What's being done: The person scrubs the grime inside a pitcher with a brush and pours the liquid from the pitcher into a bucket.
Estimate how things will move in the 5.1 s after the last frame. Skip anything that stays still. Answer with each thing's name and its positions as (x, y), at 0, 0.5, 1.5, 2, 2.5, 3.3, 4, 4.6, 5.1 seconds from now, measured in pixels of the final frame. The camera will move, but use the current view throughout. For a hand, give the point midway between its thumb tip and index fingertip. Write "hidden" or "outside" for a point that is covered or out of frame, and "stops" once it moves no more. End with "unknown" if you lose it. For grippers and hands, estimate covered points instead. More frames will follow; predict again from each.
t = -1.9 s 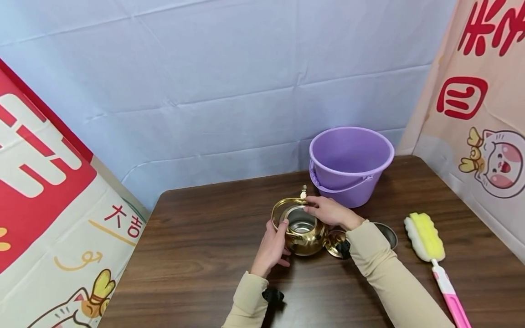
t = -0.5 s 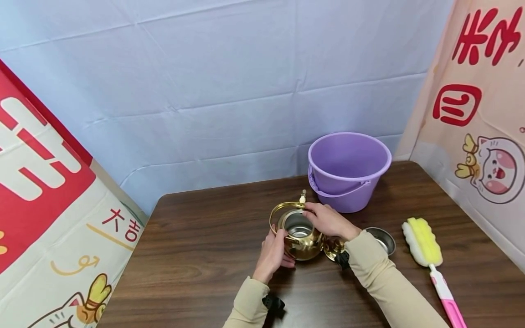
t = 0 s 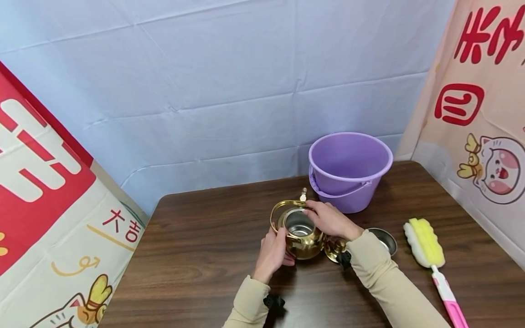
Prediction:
gold metal teapot: (301, 233) (299, 232) (294, 225) (290, 217) (292, 208) (309, 186) (324, 171) (335, 160) (341, 153)
left hand: (294, 231) (288, 222) (277, 213) (281, 212) (282, 203) (294, 172) (306, 160) (320, 153) (328, 154)
right hand: (311, 214) (311, 212) (307, 204) (304, 195) (310, 192) (329, 171) (348, 154) (361, 141) (367, 138)

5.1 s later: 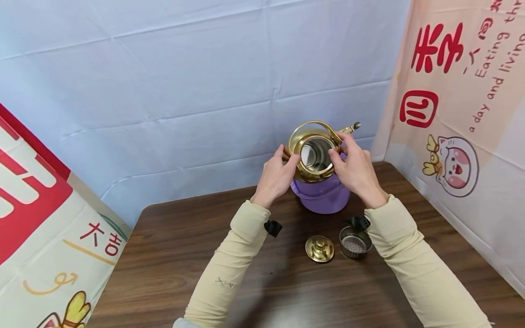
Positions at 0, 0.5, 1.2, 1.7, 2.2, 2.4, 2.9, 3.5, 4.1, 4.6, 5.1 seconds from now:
gold metal teapot: (314, 155) (318, 151) (321, 151) (322, 151) (325, 151) (326, 151) (326, 150) (326, 147) (327, 146) stops
left hand: (302, 157) (302, 149) (307, 151) (310, 153) (313, 154) stops
right hand: (337, 141) (341, 140) (345, 143) (347, 146) (351, 146) (352, 147) (352, 147) (354, 145) (352, 145) (356, 146) (357, 145)

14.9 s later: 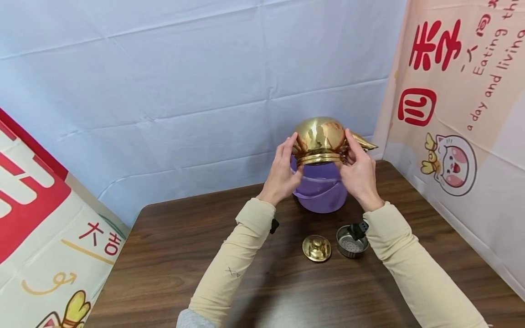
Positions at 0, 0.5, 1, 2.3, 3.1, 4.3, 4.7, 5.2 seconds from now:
gold metal teapot: (320, 140) (318, 142) (317, 143) (313, 146) (309, 150) (301, 158) (296, 161) (290, 165)
left hand: (304, 151) (304, 150) (303, 148) (296, 145) (291, 143) (284, 146) (283, 148) (276, 152)
right hand: (347, 145) (345, 141) (342, 138) (338, 138) (333, 138) (325, 140) (322, 141) (313, 146)

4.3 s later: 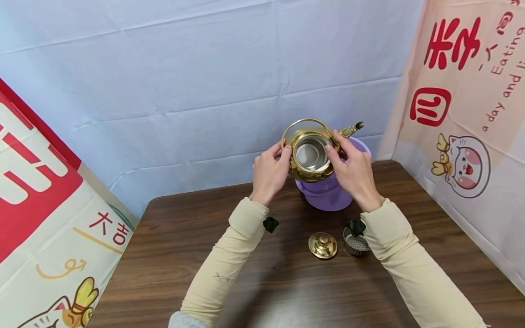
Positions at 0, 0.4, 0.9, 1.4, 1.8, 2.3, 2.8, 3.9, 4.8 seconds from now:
gold metal teapot: (311, 155) (306, 158) (300, 162) (294, 169) (290, 174) (285, 179) (279, 185) (268, 201) (267, 215)
left hand: (294, 142) (293, 144) (286, 148) (278, 156) (271, 158) (267, 174) (261, 179) (252, 192) (253, 206)
right hand: (337, 137) (333, 139) (323, 143) (315, 150) (309, 156) (304, 162) (298, 166) (287, 181) (286, 197)

